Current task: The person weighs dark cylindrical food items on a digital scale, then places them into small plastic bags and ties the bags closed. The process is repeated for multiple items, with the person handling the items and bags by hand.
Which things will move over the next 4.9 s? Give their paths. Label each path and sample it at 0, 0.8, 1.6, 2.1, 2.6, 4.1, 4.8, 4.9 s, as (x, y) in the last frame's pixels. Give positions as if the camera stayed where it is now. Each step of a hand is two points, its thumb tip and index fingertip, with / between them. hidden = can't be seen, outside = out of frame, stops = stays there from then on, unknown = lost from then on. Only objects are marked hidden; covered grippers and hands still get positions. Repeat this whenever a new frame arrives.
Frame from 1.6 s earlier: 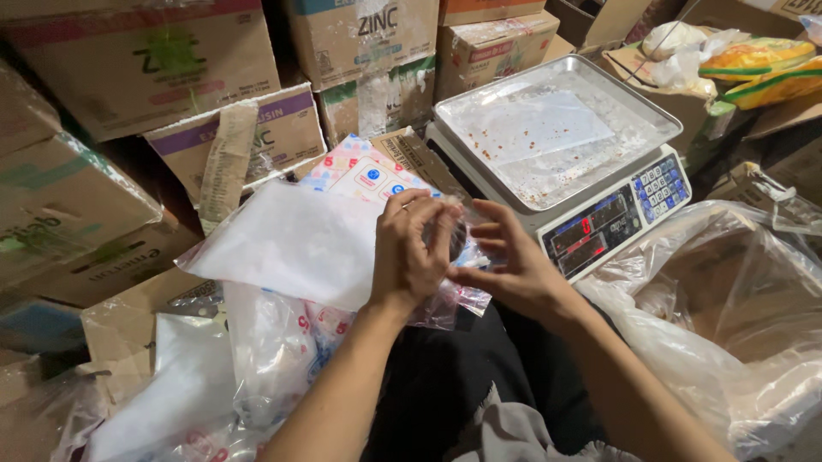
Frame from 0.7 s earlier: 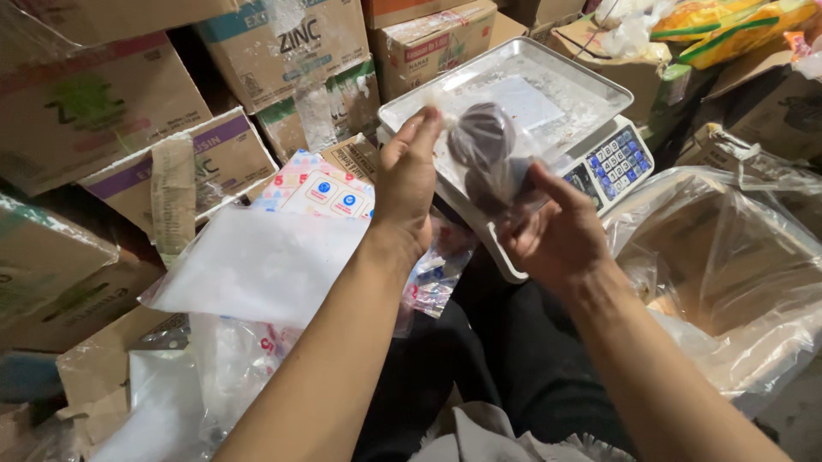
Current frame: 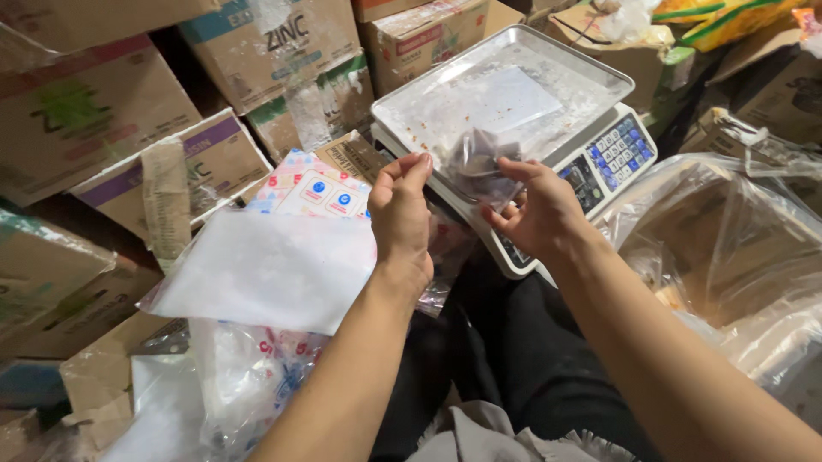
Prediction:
small clear bag of dark cylindrical food: (483, 167) (467, 173) stops
large translucent plastic liner bag: (713, 263) (688, 300) (696, 303) (712, 310) (692, 312) (727, 294) (689, 366) (686, 375)
left hand: (424, 159)/(422, 161) (592, 284)/(541, 254) (601, 266)/(575, 267) (661, 247)/(626, 253) (570, 255)/(545, 253) (658, 202)/(695, 215) (679, 401)/(706, 290) (632, 361)/(633, 332)
right hand: (504, 164)/(512, 161) (788, 335)/outside (742, 411)/(721, 403) (733, 427)/(690, 422) (705, 448)/(692, 426) outside/(746, 319) (681, 381)/(662, 356) (690, 377)/(702, 325)

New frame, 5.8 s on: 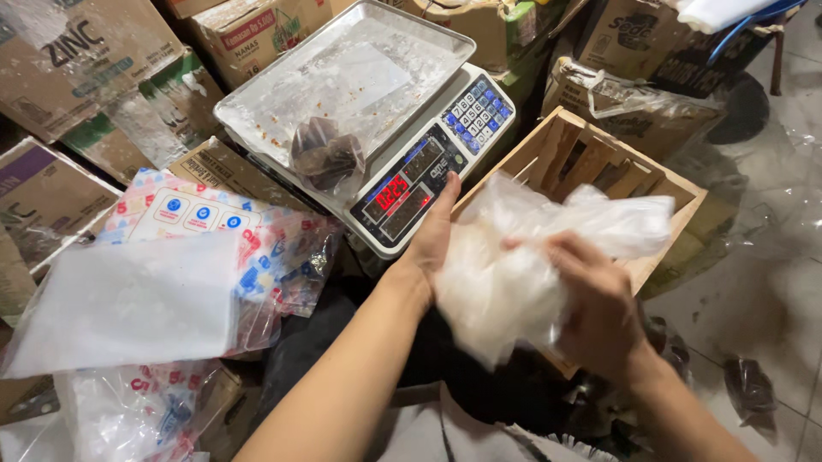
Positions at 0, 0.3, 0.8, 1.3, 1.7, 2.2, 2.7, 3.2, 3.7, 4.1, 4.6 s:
large translucent plastic liner bag: (533, 263) (553, 306) (634, 252) (564, 189) (362, 212) outside outside outside outside outside outside
left hand: (453, 172)/(520, 213) (486, 198)/(510, 213) (503, 216)/(536, 208) (465, 224)/(505, 217) (321, 283)/(342, 252) (90, 420)/(121, 379) outside/(3, 453) outside outside outside outside
right hand: (537, 303)/(526, 253) (527, 352)/(527, 274) (564, 264)/(582, 206) (507, 217)/(532, 159) (346, 252)/(357, 193) outside/(81, 437) outside outside outside outside outside

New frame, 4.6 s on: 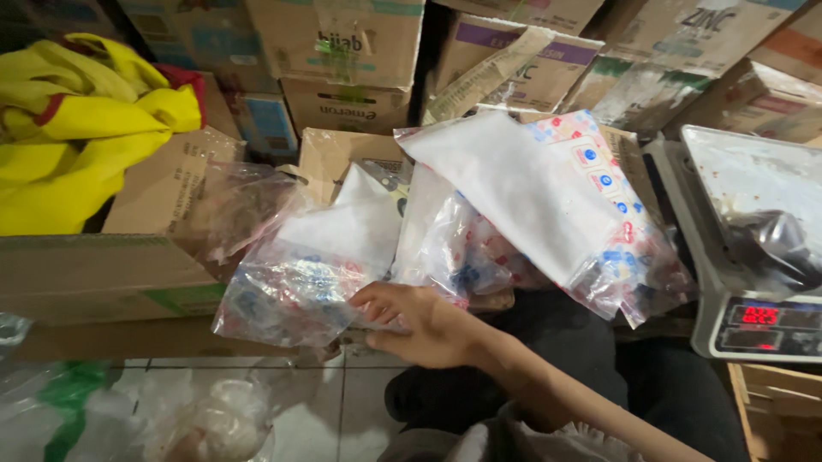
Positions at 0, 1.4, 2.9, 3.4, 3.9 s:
slatted wooden crate: (781, 417) (781, 417) outside outside outside
left hand: (286, 347)/(288, 333) (721, 339)/(713, 329) outside/(738, 414) outside/(745, 416) outside
right hand: (371, 342)/(354, 303) (737, 393)/(736, 353) outside outside outside

